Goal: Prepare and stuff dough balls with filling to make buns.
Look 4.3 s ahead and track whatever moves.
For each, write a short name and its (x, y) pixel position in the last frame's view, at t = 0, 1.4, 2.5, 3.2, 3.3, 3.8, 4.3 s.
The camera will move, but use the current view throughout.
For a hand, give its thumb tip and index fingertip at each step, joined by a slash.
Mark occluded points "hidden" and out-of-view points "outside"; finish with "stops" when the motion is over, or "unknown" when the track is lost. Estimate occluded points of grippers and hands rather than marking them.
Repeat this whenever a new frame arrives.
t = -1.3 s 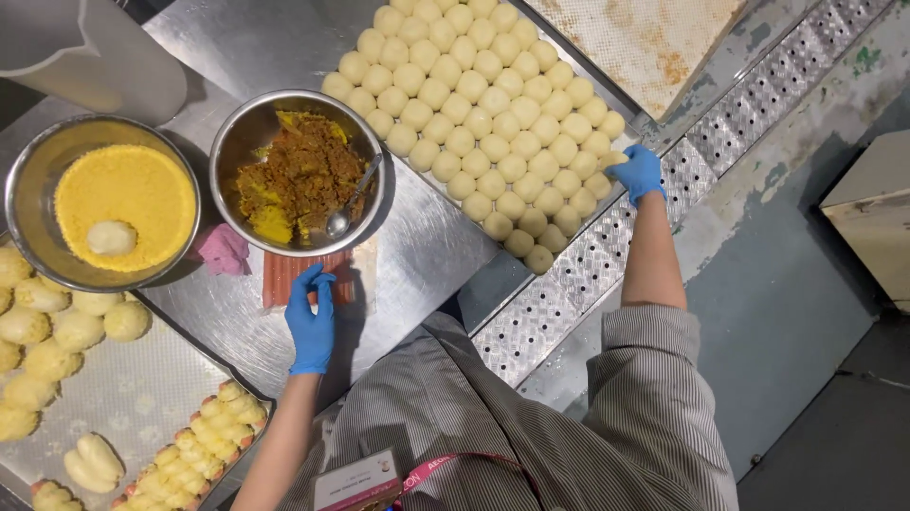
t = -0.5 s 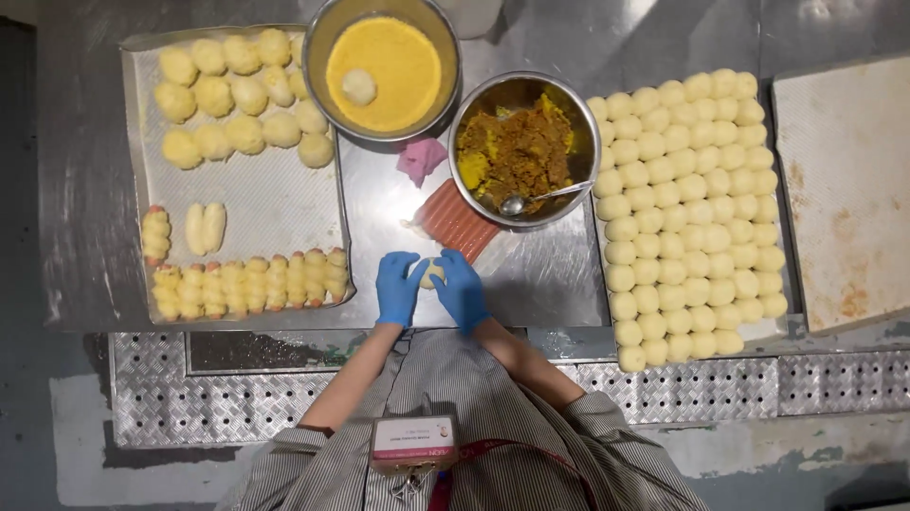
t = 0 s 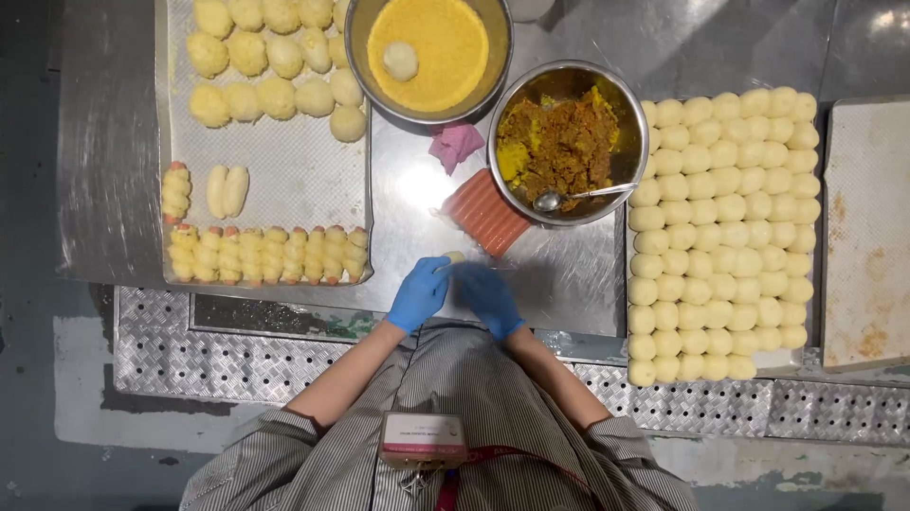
pale dough ball: (452, 261) (447, 282) (453, 257) (442, 260) (443, 263) (440, 266) (450, 280)
left hand: (445, 280)/(452, 268) (443, 287)/(453, 251) (440, 280)/(447, 258) (441, 272)/(440, 238) (440, 273)/(439, 239) (445, 279)/(440, 235) (450, 263)/(442, 255)
right hand: (465, 285)/(461, 270) (452, 286)/(449, 256) (440, 287)/(452, 257) (450, 269)/(447, 240) (441, 271)/(447, 237) (430, 287)/(453, 239) (448, 283)/(453, 248)

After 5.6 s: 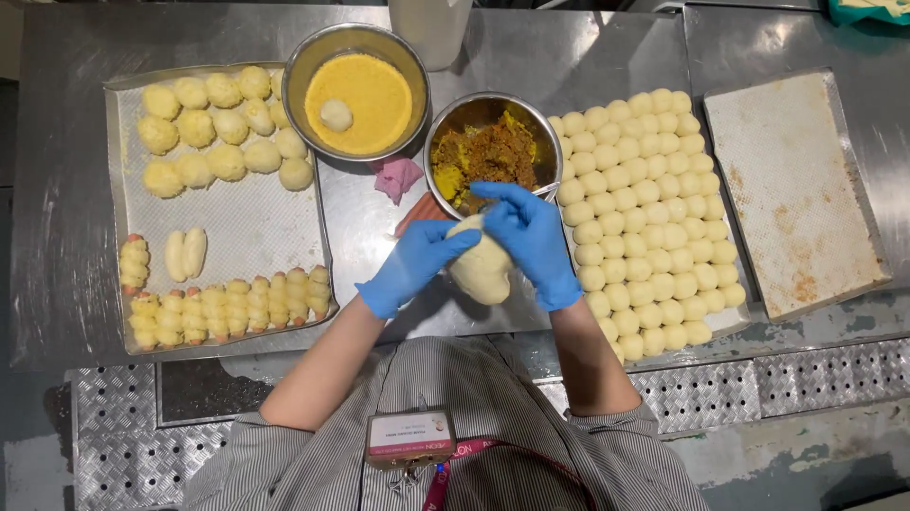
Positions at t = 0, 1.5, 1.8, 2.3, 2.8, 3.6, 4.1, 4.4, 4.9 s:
pale dough ball: (481, 261) (451, 257) (436, 235) (437, 238) (439, 229) (426, 225) (466, 183) (429, 191) (402, 217)
metal spoon: (543, 189) (543, 189) (514, 198) (515, 191) (498, 214) (503, 216) (479, 180) (507, 195) (500, 216)
left hand: (465, 237)/(477, 237) (443, 267)/(461, 245) (427, 247)/(440, 227) (427, 239)/(438, 223) (429, 231)/(442, 211) (413, 223)/(428, 209) (443, 176)/(464, 165) (411, 179)/(425, 170) (374, 200)/(398, 194)
right hand: (492, 216)/(478, 202) (448, 247)/(463, 204) (536, 187)/(549, 174) (530, 202)/(527, 197) (512, 234)/(506, 221) (515, 214)/(509, 215) (506, 213)/(499, 190) (519, 208)/(518, 199) (511, 218)/(511, 219)

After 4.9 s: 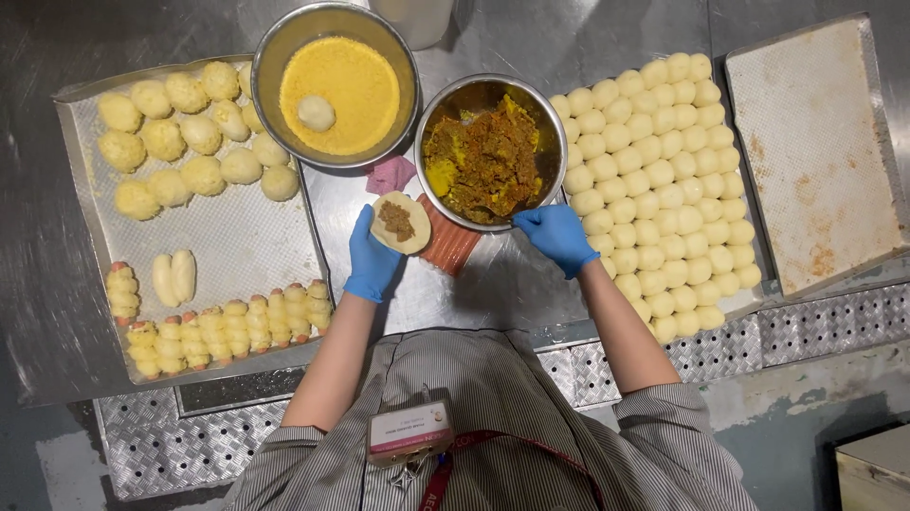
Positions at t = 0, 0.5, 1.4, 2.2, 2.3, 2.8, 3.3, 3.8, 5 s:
pale dough ball: (400, 223) (467, 168) (454, 200) (461, 214) (462, 217) (458, 229) (458, 229) (460, 212) (465, 186)
metal spoon: (505, 219) (482, 178) hidden hidden hidden hidden (548, 235) stops
left hand: (368, 208)/(393, 197) (442, 155)/(466, 145) (460, 203)/(458, 167) (462, 209)/(462, 171) (462, 212)/(463, 171) (453, 218)/(461, 178) (461, 207)/(465, 185) (456, 216)/(457, 187) (456, 187)/(464, 167)
right hand: (517, 221)/(517, 220) (501, 224)/(499, 200) (497, 208)/(498, 197) (485, 212)/(482, 189) (484, 214)/(483, 187) (479, 230)/(474, 211) (470, 229)/(469, 216) (476, 221)/(472, 204) (476, 193)/(480, 181)

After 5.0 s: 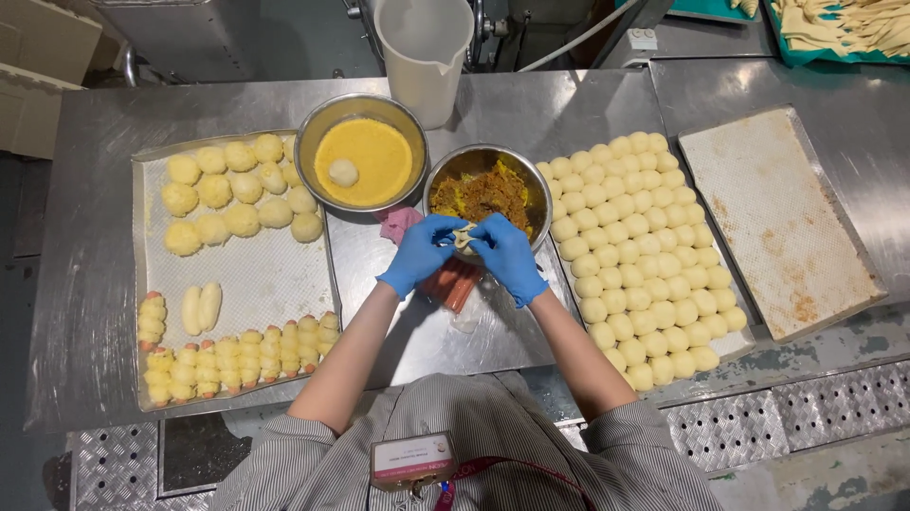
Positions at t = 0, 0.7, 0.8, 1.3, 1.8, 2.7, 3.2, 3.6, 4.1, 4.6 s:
pale dough ball: (462, 238) (472, 229) (481, 230) (461, 243) (456, 238) (450, 241) (451, 230) (437, 215) (428, 219) (430, 233)
left hand: (454, 240)/(461, 224) (471, 228)/(476, 192) (477, 230)/(479, 195) (459, 207)/(475, 214) (445, 201)/(461, 214) (436, 203)/(458, 218) (440, 204)/(450, 200) (416, 196)/(427, 186) (422, 204)/(419, 188) (419, 223)/(440, 207)
right hand: (471, 244)/(474, 233) (471, 236)/(481, 226) (476, 233)/(482, 212) (464, 234)/(463, 221) (460, 236)/(450, 211) (458, 244)/(445, 226) (453, 232)/(455, 218) (454, 243)/(439, 209) (457, 235)/(444, 213) (419, 223)/(424, 177)

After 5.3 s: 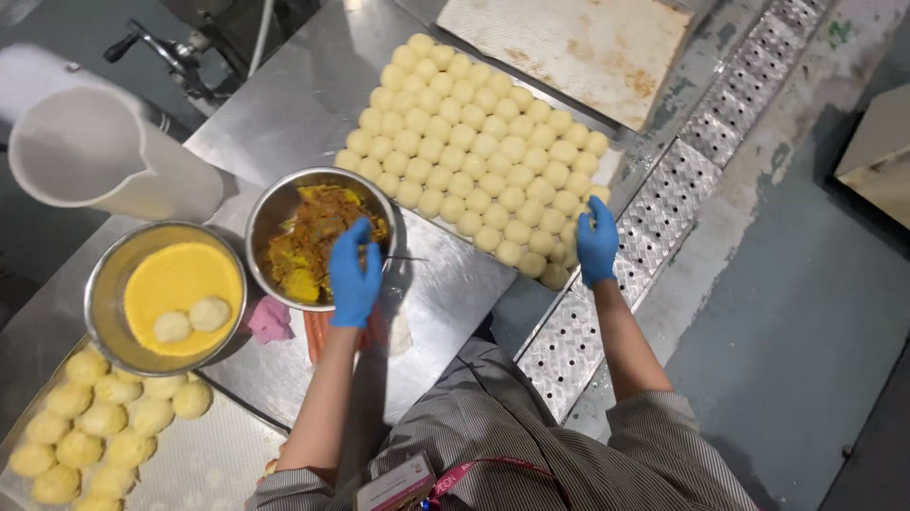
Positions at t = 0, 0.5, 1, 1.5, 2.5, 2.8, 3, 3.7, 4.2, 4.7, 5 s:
pale dough ball: (599, 197) (594, 208) (418, 298) (322, 405) (298, 414) (291, 401) (291, 397) (304, 401) (310, 402) (318, 409) (307, 398)
left hand: (369, 245)/(361, 222) (462, 270)/(463, 245) (416, 303)/(401, 273) (337, 401)/(324, 399) (329, 408)/(311, 379) (331, 402)/(311, 377) (340, 409)/(320, 383) (353, 414)/(330, 394) (349, 409)/(318, 387) (342, 411)/(318, 382) (367, 423)/(335, 396)
right hand: (582, 214)/(592, 197) (587, 219)/(594, 209) (422, 309)/(411, 277) (342, 387)/(335, 380) (327, 388)/(296, 384) (338, 385)/(305, 376) (335, 403)/(310, 382) (367, 394)/(341, 385) (346, 403)/(321, 382) (359, 386)/(318, 379) (365, 407)/(335, 385)

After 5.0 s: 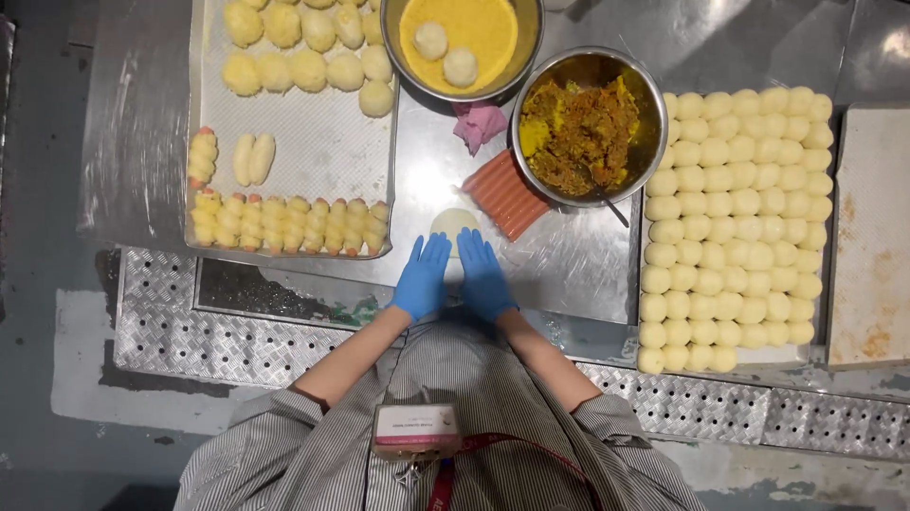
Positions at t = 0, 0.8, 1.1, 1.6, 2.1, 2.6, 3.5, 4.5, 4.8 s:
pale dough ball: (455, 233) (441, 243) (441, 241) (442, 255) (510, 193) (554, 219) (554, 228) (503, 212) (475, 201)
metal spoon: (614, 210) (614, 210) (614, 210) (614, 210) (614, 210) (614, 210) (614, 210) (614, 210) (583, 196)
left hand: (445, 289)/(450, 248) (441, 283)/(445, 264) (424, 250)/(427, 242) (440, 245)/(437, 243) (476, 181)/(502, 182) (522, 186)/(536, 178) (516, 216)/(591, 197) (474, 194)/(503, 186) (449, 191)/(474, 182)
right hand: (458, 279)/(461, 243) (442, 250)/(437, 225) (428, 255)/(429, 217) (436, 257)/(439, 216) (499, 231)/(517, 196) (586, 207)/(585, 194) (575, 212)/(585, 186) (561, 206)/(593, 162) (588, 205)/(594, 203)

